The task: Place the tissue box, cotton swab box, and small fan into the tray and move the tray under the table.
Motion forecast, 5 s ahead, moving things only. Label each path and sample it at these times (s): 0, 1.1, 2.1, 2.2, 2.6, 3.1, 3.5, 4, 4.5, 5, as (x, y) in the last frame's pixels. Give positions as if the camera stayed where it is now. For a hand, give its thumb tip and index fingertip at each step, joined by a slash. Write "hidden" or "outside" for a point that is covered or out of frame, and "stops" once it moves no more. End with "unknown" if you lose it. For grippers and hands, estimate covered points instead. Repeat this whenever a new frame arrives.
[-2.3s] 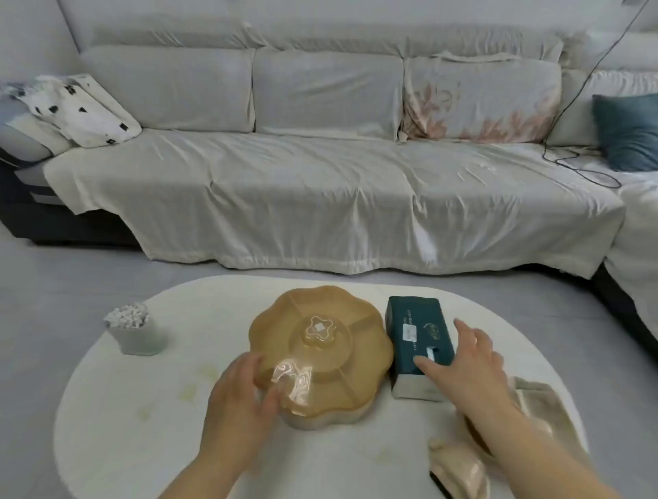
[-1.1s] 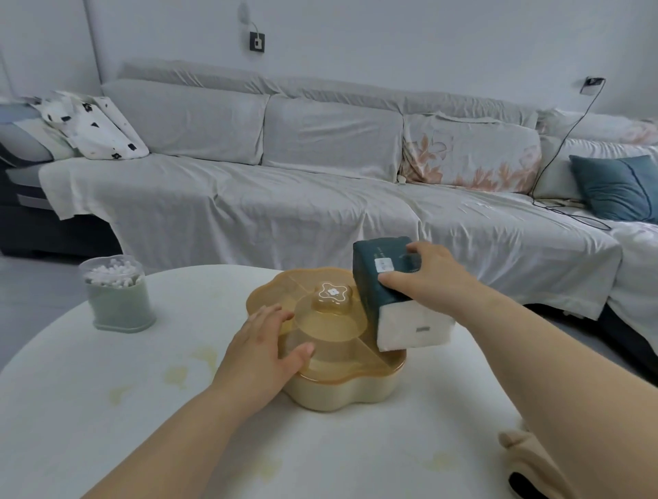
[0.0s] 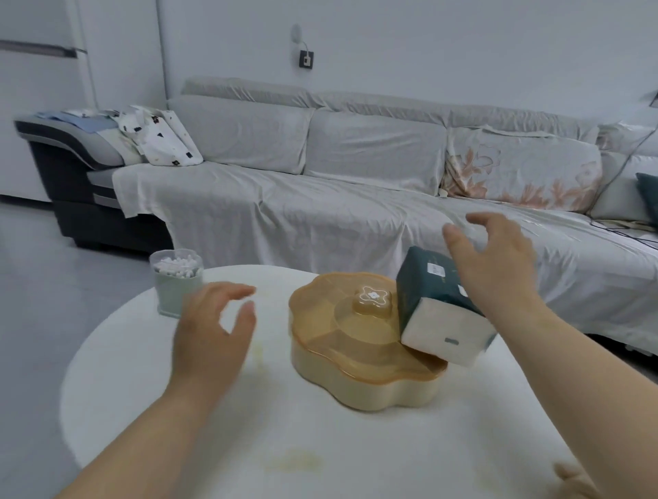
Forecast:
pale green cotton swab box: (177, 282) (211, 281) (328, 284) (325, 282) (326, 284) (327, 286) (319, 284) (319, 285) (319, 286) (321, 292)
small beige bear-shaped fan: (574, 481) (574, 481) (574, 481) (574, 481) (574, 481) (574, 481) (574, 481) (592, 456) (631, 440) (388, 257)
left hand: (251, 299)/(251, 286) (212, 297)/(198, 265) (324, 254)/(326, 253) (331, 273)/(322, 251) (337, 301)/(317, 256) (341, 291)/(309, 247) (327, 286)/(305, 260) (325, 274)/(303, 255) (312, 274)/(309, 265) (303, 270)/(316, 268)
right hand: (445, 222)/(462, 208) (234, 295)/(229, 265) (342, 292)/(344, 258) (342, 294)/(344, 255) (390, 332)/(363, 306) (631, 400)/(637, 363) (625, 419)/outside (577, 370)/(574, 393) (593, 341)/(578, 366) (374, 183)/(397, 182)

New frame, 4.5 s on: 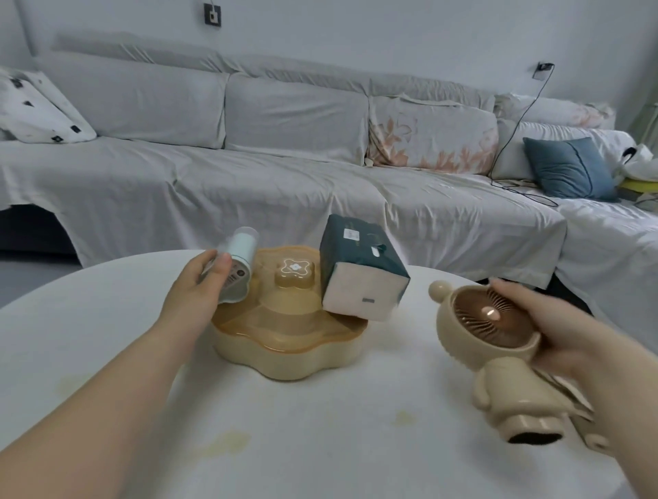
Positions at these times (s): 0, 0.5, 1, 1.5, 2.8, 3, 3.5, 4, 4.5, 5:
dark green tissue pack: (362, 268) (362, 268) (362, 268) (362, 268) (361, 266) (351, 248) (132, 327) hidden hidden outside
pale green cotton swab box: (234, 264) (232, 268) (217, 261) (216, 266) (229, 273) (201, 262) outside hidden hidden outside
small beige bear-shaped fan: (502, 358) (296, 226) (281, 254) (284, 253) (293, 250) (274, 235) outside hidden hidden outside
flower-shaped tray with amber lid: (291, 314) (291, 314) (291, 314) (291, 314) (289, 326) (273, 321) outside hidden hidden outside
left hand: (223, 252)/(221, 244) (213, 249)/(229, 246) (201, 246)/(216, 243) (209, 247)/(209, 244) (234, 256)/(244, 258) (205, 243)/(219, 252) outside unknown
right hand: (479, 282)/(467, 305) (278, 148)/(305, 148) (283, 194)/(299, 190) (274, 181)/(305, 150) (366, 248)/(352, 260) (355, 229)/(342, 242) (170, 270)/(148, 295) unknown

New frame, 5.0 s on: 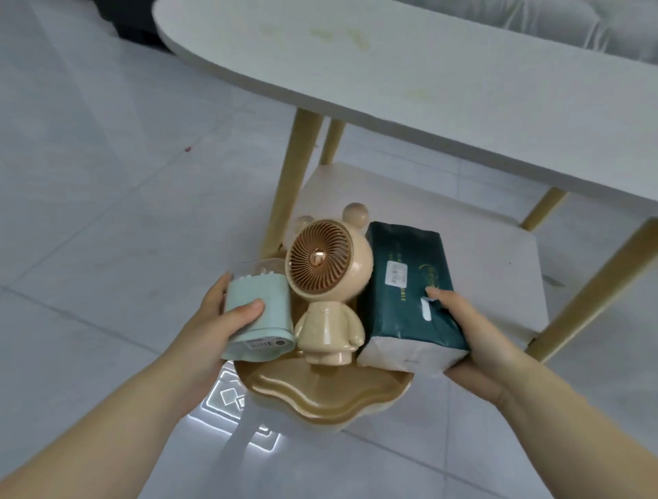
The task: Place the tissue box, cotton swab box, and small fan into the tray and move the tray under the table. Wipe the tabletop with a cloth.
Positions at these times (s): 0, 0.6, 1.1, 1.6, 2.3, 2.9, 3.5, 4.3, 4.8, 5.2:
dark green tissue pack: (409, 296) (489, 241) (483, 231) (485, 232) (489, 221) (498, 221) (498, 221) hidden hidden hidden
pale green cotton swab box: (258, 311) (362, 241) (372, 218) (362, 216) (374, 205) (374, 201) (374, 201) hidden hidden hidden
small beige bear-shaped fan: (328, 290) (422, 223) (427, 211) (432, 211) (440, 201) (438, 197) (438, 197) hidden hidden hidden
flower-shaped tray with amber lid: (324, 370) (401, 288) (407, 268) (406, 264) (412, 249) (414, 248) (414, 248) hidden hidden hidden
folded gray-beige cloth: hidden hidden hidden hidden hidden hidden hidden outside outside (560, 77)
left hand: (260, 298)/(241, 263) (362, 230)/(351, 210) (372, 210)/(367, 206) (355, 207)/(345, 208) (381, 204)/(355, 199) (360, 211)/(341, 200) (484, 224)/(489, 224) (562, 92)/(553, 68) (557, 81)/(545, 61) (546, 78)/(540, 58)
right hand: (426, 295)/(394, 289) (489, 234)/(477, 236) (489, 224)/(480, 226) (493, 229)/(494, 241) (491, 228)/(496, 233) (519, 233)/(508, 237) (554, 309)/(537, 287) outside outside (602, 75)/(583, 50)

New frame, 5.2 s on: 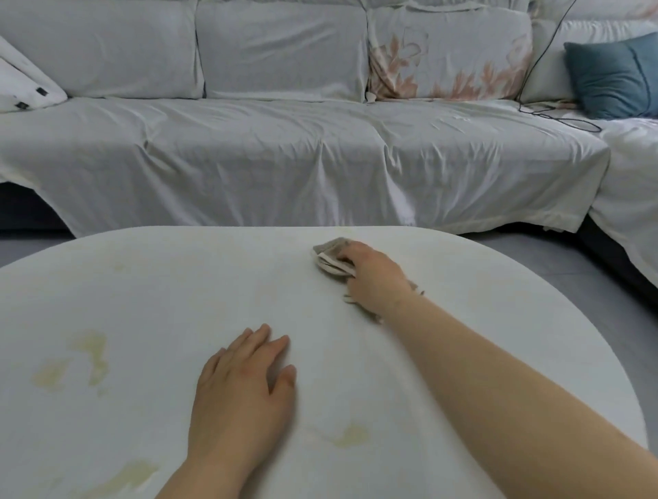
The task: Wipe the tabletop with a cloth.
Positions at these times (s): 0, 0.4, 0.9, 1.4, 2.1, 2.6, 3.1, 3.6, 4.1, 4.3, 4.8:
folded gray-beige cloth: (339, 261) (337, 227) (423, 232) (512, 274) (441, 364) (484, 372) (373, 371) (364, 391) (362, 235) (273, 249) (261, 297)
left hand: (285, 349)/(285, 313) (280, 366)/(286, 322) (287, 347)/(287, 315) (286, 352)/(285, 322) (286, 349)/(286, 328) (250, 435)/(248, 414) (240, 408)/(247, 365) (244, 418)/(250, 373) (248, 422)/(251, 375) (248, 432)/(251, 376) (241, 419)/(248, 361)
right hand: (358, 275)/(340, 251) (347, 239)/(342, 221) (428, 254)/(425, 232) (523, 301)/(511, 276) (464, 417)/(435, 360) (499, 419)/(483, 356) (415, 410)/(372, 358) (413, 437)/(370, 387) (367, 250)/(363, 235) (298, 270)/(278, 242) (296, 316)/(268, 284)

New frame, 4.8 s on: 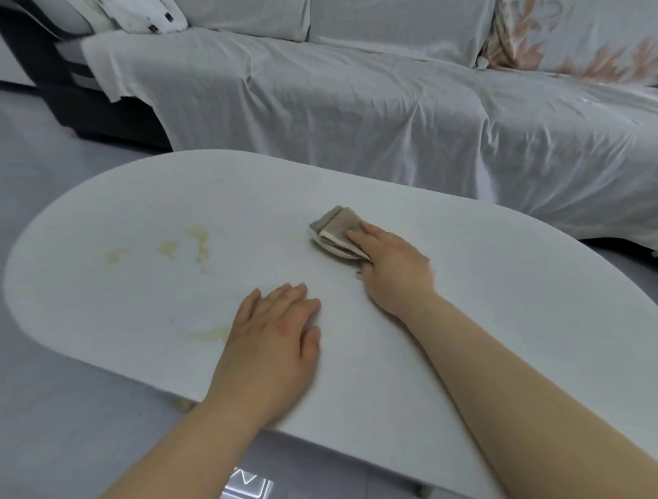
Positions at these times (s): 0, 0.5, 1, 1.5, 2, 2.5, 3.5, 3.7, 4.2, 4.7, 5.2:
folded gray-beige cloth: (338, 234) (364, 208) (315, 171) (197, 163) (161, 188) (252, 219) (183, 336) (297, 224) (280, 204) (218, 187) (164, 190)
left hand: (314, 317)/(322, 279) (63, 255)/(61, 231) (85, 248)/(79, 224) (86, 248)/(81, 223) (95, 250)/(87, 234) (97, 252)/(83, 236) (87, 255)/(82, 233) (84, 255)/(81, 234) (78, 253)/(79, 232) (56, 254)/(67, 228) (46, 257)/(30, 215)
right hand: (366, 259)/(346, 224) (379, 231)/(379, 208) (329, 189)/(330, 172) (222, 179)/(207, 156) (195, 206)/(170, 181) (289, 239)/(260, 212) (223, 393)/(192, 340) (328, 241)/(307, 204) (305, 219)/(292, 186) (242, 202)/(228, 173) (195, 203)/(174, 175)

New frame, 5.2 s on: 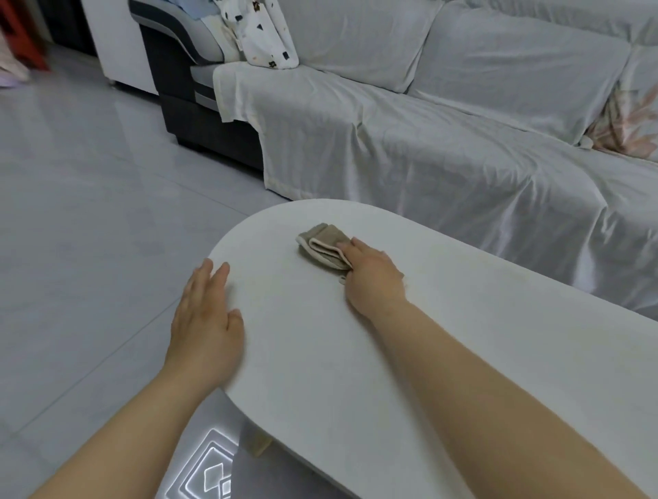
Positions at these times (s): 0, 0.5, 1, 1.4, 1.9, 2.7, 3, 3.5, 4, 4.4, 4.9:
folded gray-beige cloth: (326, 247) (293, 228) (304, 294) (404, 343) (406, 436) (440, 306) (327, 338) (304, 229) (315, 299) (327, 339) (377, 359)
left hand: (227, 302)/(219, 257) (208, 309)/(195, 275) (207, 307)/(196, 273) (259, 309)/(262, 272) (267, 312)/(266, 276) (255, 306)/(253, 274) (237, 306)/(214, 269) (240, 309)/(225, 271) (248, 304)/(229, 283) (239, 308)/(231, 286) (243, 310)/(234, 284)
right hand: (355, 266)/(336, 232) (314, 246)/(300, 222) (341, 311)/(311, 271) (445, 372)/(408, 326) (408, 448)/(396, 430) (440, 304)/(428, 263) (359, 355)/(326, 338) (319, 241)/(296, 223) (339, 313)/(310, 289) (326, 381)/(306, 322) (365, 406)/(356, 333)

